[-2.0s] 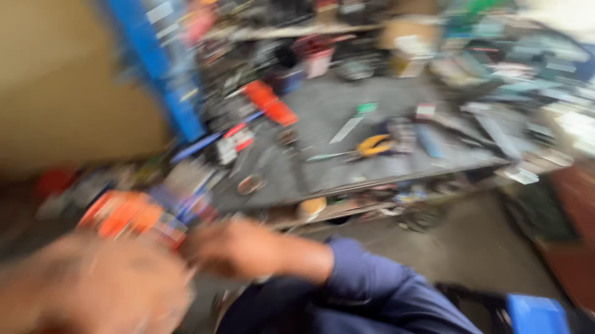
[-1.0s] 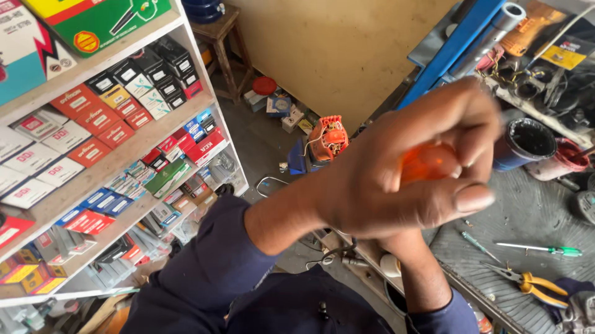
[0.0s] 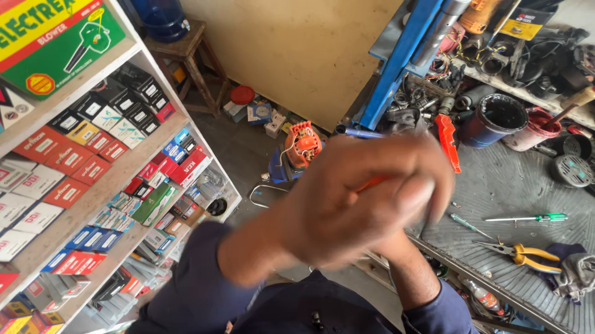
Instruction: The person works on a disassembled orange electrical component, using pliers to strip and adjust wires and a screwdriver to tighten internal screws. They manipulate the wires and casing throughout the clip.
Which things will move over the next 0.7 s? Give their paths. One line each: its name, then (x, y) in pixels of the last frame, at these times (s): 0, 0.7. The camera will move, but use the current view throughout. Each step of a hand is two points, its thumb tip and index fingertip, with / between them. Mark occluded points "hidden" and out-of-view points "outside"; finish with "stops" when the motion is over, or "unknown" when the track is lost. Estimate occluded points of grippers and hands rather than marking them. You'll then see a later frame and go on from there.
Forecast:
left hand: (390, 211)/(387, 237) (378, 178)/(381, 201)

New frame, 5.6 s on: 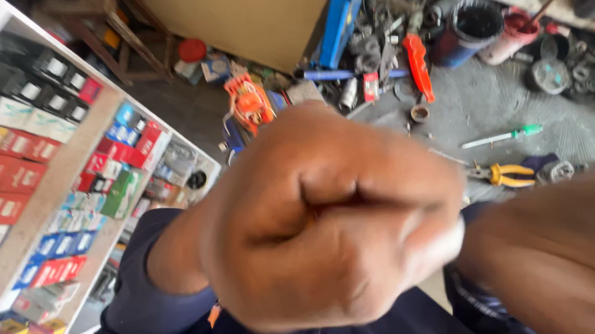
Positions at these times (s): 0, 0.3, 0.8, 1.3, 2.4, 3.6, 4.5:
orange-handled screwdriver: (330, 210) (395, 189) hidden hidden hidden (442, 119) (401, 128)
opened orange power tool with wires: (251, 104) (251, 104) (251, 104) (251, 104) (251, 104) (256, 124) (277, 152)
left hand: (427, 240)/(393, 231) (454, 219)/(417, 220) (459, 240)/(451, 242) (439, 256)/(393, 252) unknown

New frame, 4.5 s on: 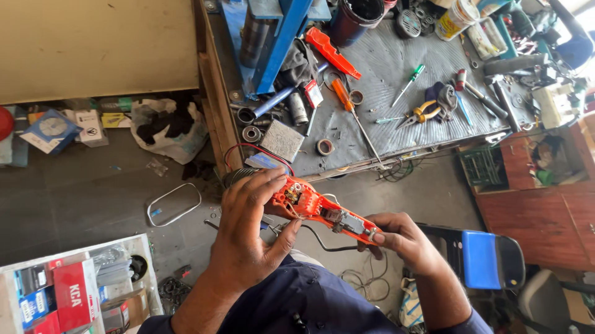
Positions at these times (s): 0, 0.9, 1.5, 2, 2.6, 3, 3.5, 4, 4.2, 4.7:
opened orange power tool with wires: (314, 206) (307, 204) (329, 214) (319, 216) (328, 226) (329, 223) (335, 218) (318, 201) stops
left hand: (298, 222)/(279, 178) (285, 224)/(273, 193) (334, 224)/(349, 208) (335, 208)/(343, 185) (336, 195)/(353, 174) (349, 205)/(361, 194) (351, 199)/(360, 189) (367, 220)/(369, 210) (362, 224)/(346, 220) (364, 226)/(343, 211)
right hand: (376, 236)/(357, 231) (369, 240)/(388, 208) (357, 241)/(365, 215) (365, 206)/(349, 197) (360, 214)/(346, 208) (372, 223)/(361, 220) (381, 206)/(377, 201) (381, 205)/(374, 202) (382, 197)/(375, 200) (383, 200)/(376, 203)

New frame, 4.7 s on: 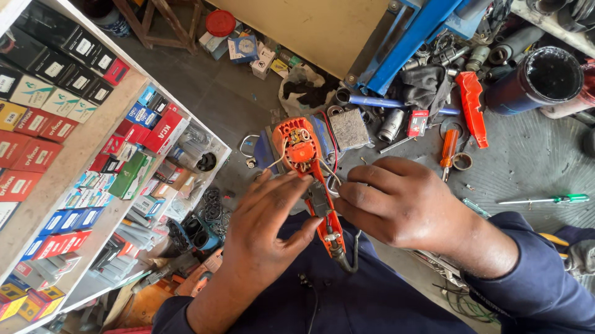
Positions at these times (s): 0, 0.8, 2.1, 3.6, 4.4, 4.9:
opened orange power tool with wires: (311, 174) (310, 172) (304, 162) (308, 156) (316, 182) (310, 181)
left hand: (318, 218)/(304, 176) (317, 219)/(310, 181) (312, 218)/(311, 184) (291, 188)/(303, 175) (313, 178)/(322, 166) (318, 178)/(321, 167)
right hand: (353, 211)/(340, 201) (347, 215)/(336, 199) (337, 208)/(331, 204) (304, 229)/(324, 185) (299, 201)/(319, 189) (298, 204)/(325, 190)

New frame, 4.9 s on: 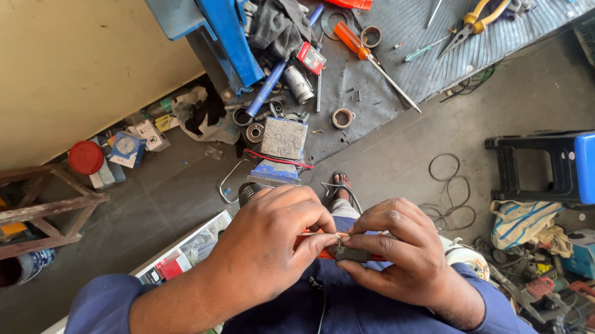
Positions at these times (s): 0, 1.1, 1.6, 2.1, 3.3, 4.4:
opened orange power tool with wires: (330, 246) (336, 242) (297, 214) (292, 216) (289, 206) (306, 229)
left hand: (334, 241)/(324, 232) (328, 249)/(331, 236) (323, 261)/(325, 249) (321, 262)/(322, 242) (356, 268)/(352, 238) (361, 253)/(358, 238)
right hand: (343, 262)/(348, 238) (340, 266)/(342, 235) (342, 266)/(341, 240) (338, 267)/(341, 234) (372, 268)/(369, 238) (378, 253)/(377, 235)

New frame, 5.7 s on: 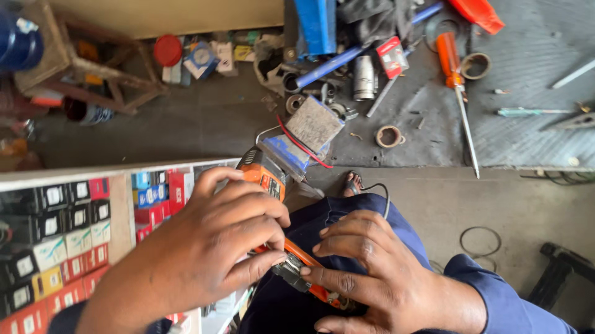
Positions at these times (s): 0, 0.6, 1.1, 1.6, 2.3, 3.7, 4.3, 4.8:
opened orange power tool with wires: (274, 218) (273, 196) (269, 199) (257, 204) (256, 235) (246, 246) stops
left hand: (276, 265)/(272, 246) (282, 259)/(271, 247) (263, 274)/(264, 262) (284, 282)/(286, 256) (253, 256)/(237, 236) (240, 249)/(223, 236) (234, 246)/(216, 244) (239, 248)/(223, 231)
right hand: (317, 330)/(306, 273) (315, 319)/(302, 266) (308, 294)/(304, 264) (308, 293)/(305, 266) (311, 325)/(288, 256) (272, 302)/(256, 258) (276, 317)/(262, 257) (278, 315)/(269, 257)

